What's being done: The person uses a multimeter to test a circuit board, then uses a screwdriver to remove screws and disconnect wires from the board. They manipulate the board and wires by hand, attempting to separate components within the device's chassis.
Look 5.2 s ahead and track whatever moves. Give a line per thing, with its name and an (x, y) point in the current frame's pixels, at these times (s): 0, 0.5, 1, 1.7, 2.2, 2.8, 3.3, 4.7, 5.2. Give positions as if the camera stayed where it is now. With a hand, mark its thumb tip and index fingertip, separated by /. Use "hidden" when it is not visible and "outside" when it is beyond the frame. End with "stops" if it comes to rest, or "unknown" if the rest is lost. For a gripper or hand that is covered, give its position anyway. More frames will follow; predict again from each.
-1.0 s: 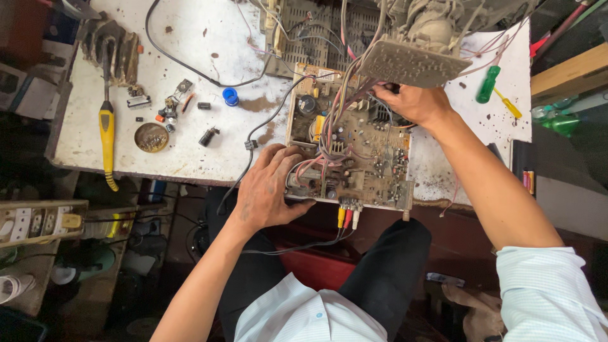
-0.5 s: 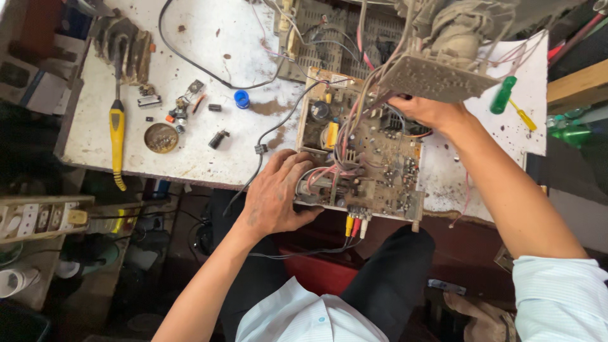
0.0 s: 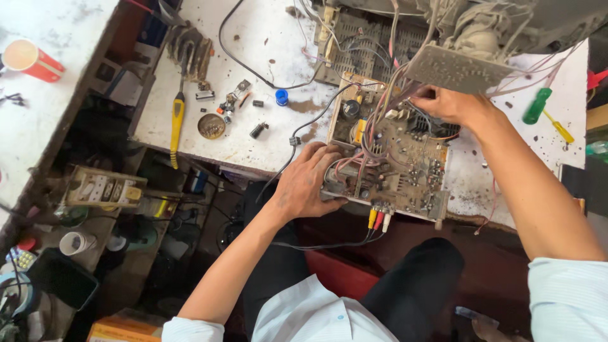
dusty pink-purple wire bundle: (401, 96) (394, 91) (396, 66) (403, 72) (388, 86) (383, 98) (383, 100) (393, 89) (393, 89)
dusty grey connector cable: (321, 23) (321, 23) (321, 23) (321, 23) (321, 23) (321, 23) (321, 23) outside (329, 7)
left hand: (341, 201)/(342, 154) (308, 101)/(310, 86) (334, 40)/(350, 26) (361, 45)/(360, 31) (375, 71)/(380, 70) (376, 85)/(378, 77) (374, 88)/(376, 81) (323, 34)/(332, 22) (334, 44)/(331, 47)
right hand: (413, 99)/(415, 91) (423, 73)/(416, 65) (389, 46)/(393, 34) (407, 65)/(401, 69) (415, 65)/(413, 63) (438, 112)/(437, 106) (441, 126)/(440, 121) (478, 162)/(478, 157) (468, 173)/(466, 167)

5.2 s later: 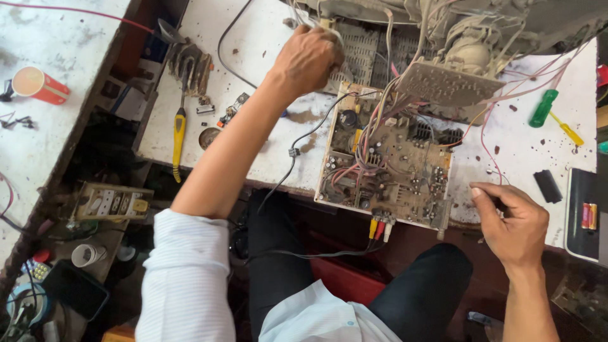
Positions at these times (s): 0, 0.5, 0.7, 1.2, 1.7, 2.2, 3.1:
dusty grey connector cable: (329, 34) (326, 46) (331, 43) (329, 47) (323, 71) stops
left hand: (336, 65)/(334, 68) (365, 95)/(353, 85) (372, 101)/(356, 87) (355, 131)/(352, 91) (322, 102)/(348, 84) (222, 217)/(220, 222) outside
right hand: (477, 190)/(476, 185) (463, 195)/(464, 191) (470, 200)/(471, 195) (465, 203)/(465, 197) (465, 204)/(470, 196) (299, 279)/(302, 257) outside

